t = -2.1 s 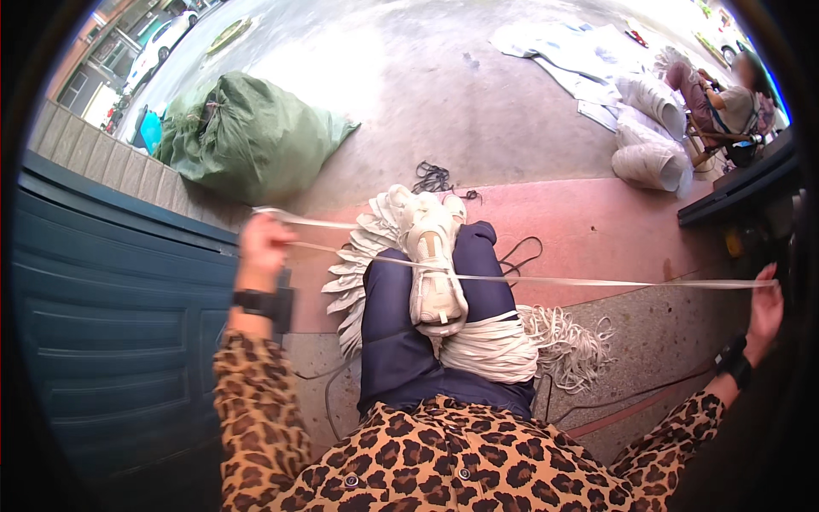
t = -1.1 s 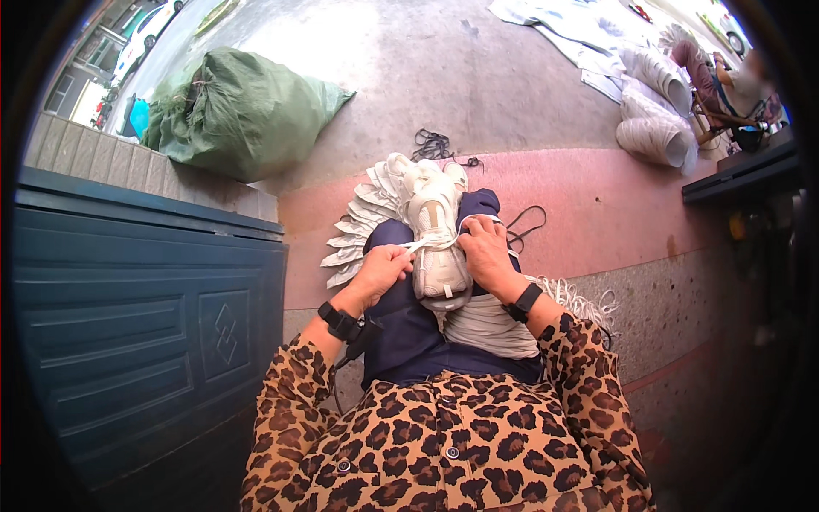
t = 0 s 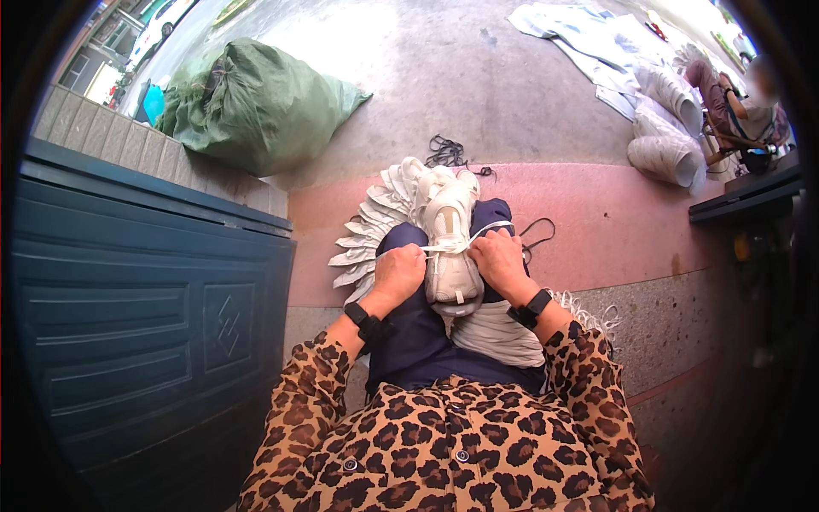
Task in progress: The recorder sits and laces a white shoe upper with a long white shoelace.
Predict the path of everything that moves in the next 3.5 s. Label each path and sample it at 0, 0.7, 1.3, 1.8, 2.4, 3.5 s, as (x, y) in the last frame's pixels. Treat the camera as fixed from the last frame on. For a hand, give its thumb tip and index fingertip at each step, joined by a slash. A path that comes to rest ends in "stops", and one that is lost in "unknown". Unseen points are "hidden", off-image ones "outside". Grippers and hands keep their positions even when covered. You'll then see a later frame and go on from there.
long white shoelace: (448, 247) (454, 248) (449, 241) (479, 254) (476, 259) (449, 251)
left hand: (422, 254)/(419, 255) (433, 247)/(432, 244) (467, 215)/(460, 200) (432, 235)/(430, 221) (463, 251)/(458, 244) (425, 242)/(429, 228)

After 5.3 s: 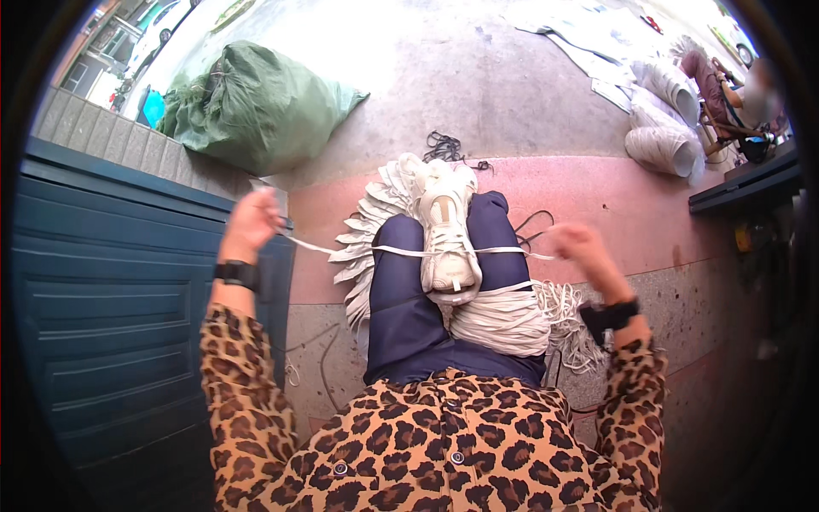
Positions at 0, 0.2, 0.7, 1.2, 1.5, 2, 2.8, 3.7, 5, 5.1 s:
long white shoelace: (448, 250) (447, 250) (446, 241) (448, 238) (448, 242) (464, 236) (480, 248) (438, 240) (425, 253) (441, 250)
left hand: (267, 188)/(267, 195) (387, 224)/(394, 235) (418, 253)/(419, 251) (430, 253)/(424, 253) (435, 267)/(428, 259) (451, 236)/(448, 232) (449, 225)/(445, 222) (397, 246)/(396, 241) (276, 181)/(278, 175) (337, 203)/(340, 196)
right hand: (558, 235)/(550, 232) (478, 262)/(478, 264) (476, 249)/(474, 245) (470, 246)/(478, 248) (471, 254)/(475, 250) (471, 256)/(467, 250) (775, 186)/(767, 208) (440, 259)/(440, 256) (470, 256)/(472, 256) (470, 257)/(470, 257)

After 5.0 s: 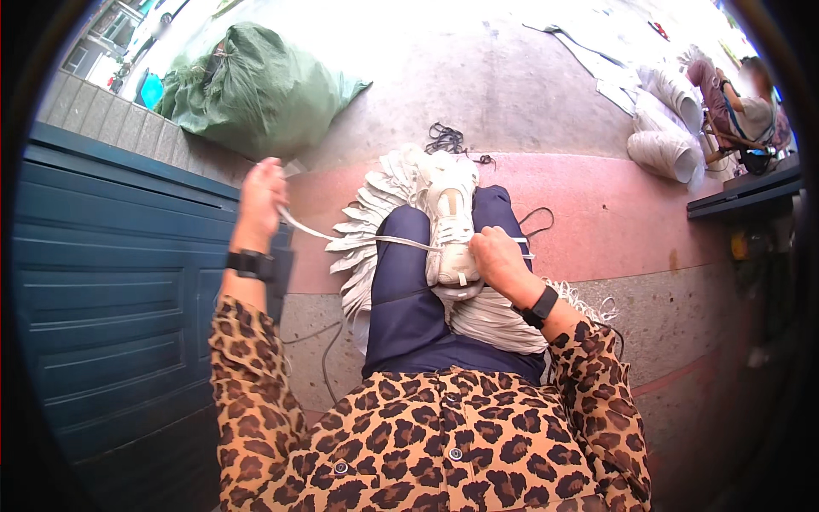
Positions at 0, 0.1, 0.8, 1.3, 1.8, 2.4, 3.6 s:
long white shoelace: (429, 246) (445, 243) (454, 238) (455, 237) stops
left hand: (278, 166)/(280, 160) (341, 191)/(343, 184) (447, 249)/(444, 247) (446, 248)/(443, 246) (448, 249)/(445, 247) (441, 251)/(433, 248) (443, 249)/(436, 248)
right hand: (474, 251)/(477, 251) (475, 252)/(475, 251) (473, 242)/(467, 237) (472, 251)/(473, 250) (474, 244)/(468, 243) (485, 247)/(485, 232) (481, 238)/(476, 238)

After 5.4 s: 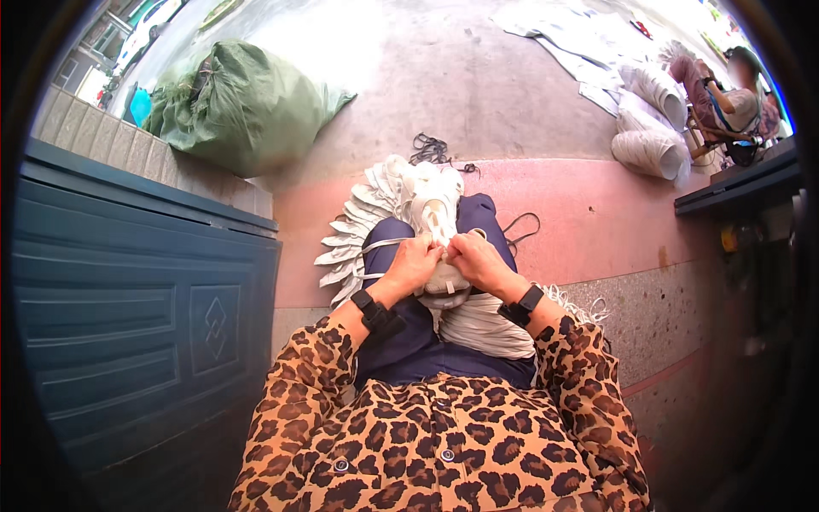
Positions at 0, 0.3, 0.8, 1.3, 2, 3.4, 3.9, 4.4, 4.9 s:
long white shoelace: (442, 247) (441, 253) (440, 256) (439, 255) (440, 249) (439, 240) (499, 256) (434, 245) (470, 267)
left hand: (440, 248)/(436, 248) (400, 219)/(402, 222) (220, 205)/(223, 202) (409, 267)/(406, 268) (414, 259)/(411, 260) (444, 209)/(440, 197) (456, 232)/(451, 217) (415, 246)/(418, 235) (457, 260)/(454, 256)
right hand: (455, 257)/(456, 254) (517, 254)/(511, 250) (638, 261)/(637, 250) (473, 269)/(472, 261) (474, 258)/(472, 257) (462, 264)/(458, 257) (660, 173)/(652, 184) (457, 257)/(457, 249) (483, 278)/(489, 277)

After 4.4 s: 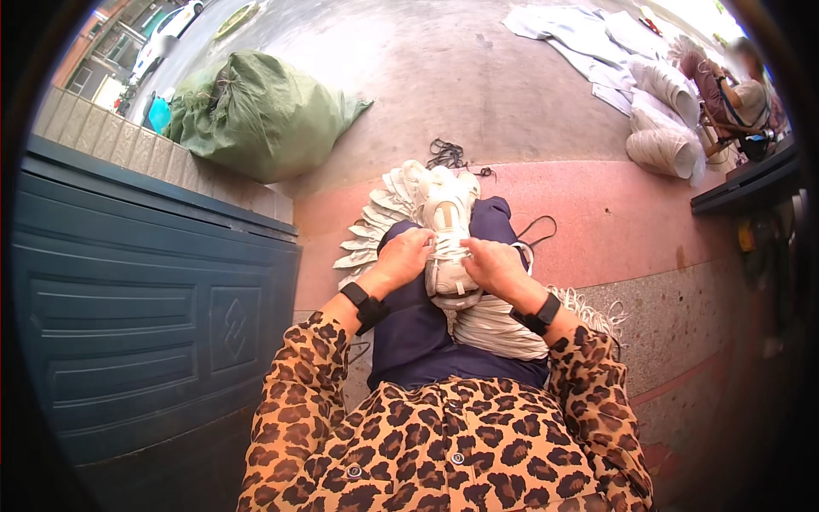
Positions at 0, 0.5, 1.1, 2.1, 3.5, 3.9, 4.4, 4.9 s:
long white shoelace: (449, 247) (485, 268) (478, 276) (452, 250) (505, 177) (455, 253) stops
left hand: (430, 248)/(433, 237) (472, 262)/(469, 258) (461, 249)/(460, 247) (429, 259)/(430, 247) (444, 217)/(452, 227) (287, 195)/(290, 199) (425, 265)/(426, 262) (424, 272)/(422, 272)
right hand: (471, 258)/(471, 250) (497, 279)/(503, 279) (483, 299)/(496, 300) (449, 272)/(453, 269) (646, 96)/(623, 107) (581, 201)/(574, 206) (489, 259)/(490, 262) (483, 265)/(483, 262)

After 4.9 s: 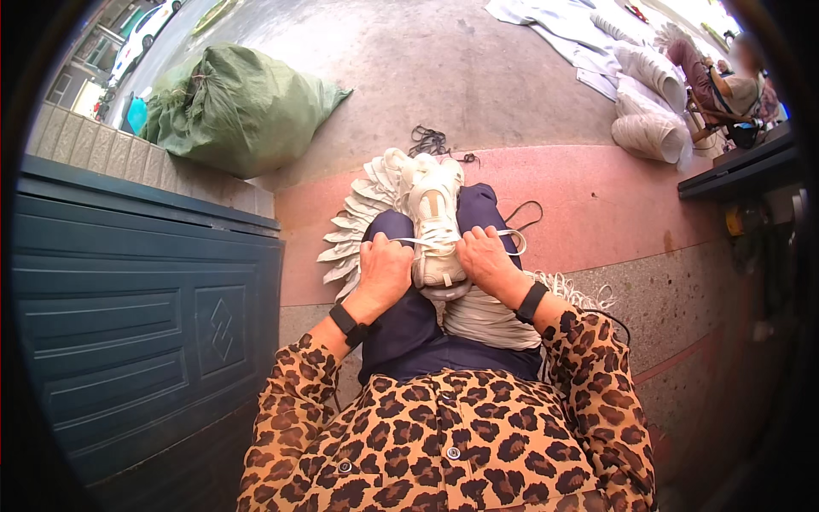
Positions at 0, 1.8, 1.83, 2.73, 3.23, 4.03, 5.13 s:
long white shoelace: (438, 237) (472, 247) (472, 248) (438, 243) (480, 223) (442, 249) (441, 241)
left hand: (409, 263)/(407, 263) (443, 224)/(443, 224) (437, 224)/(436, 224) (401, 261)/(401, 253) (460, 244)/(462, 230) (409, 238)/(411, 255) (417, 264)/(413, 265)
right hand: (470, 254)/(469, 250) (575, 144)/(564, 145) (545, 148)/(537, 153) (431, 274)/(435, 272) (608, 123)/(593, 144) (481, 263)/(478, 263) (473, 256)/(479, 254)

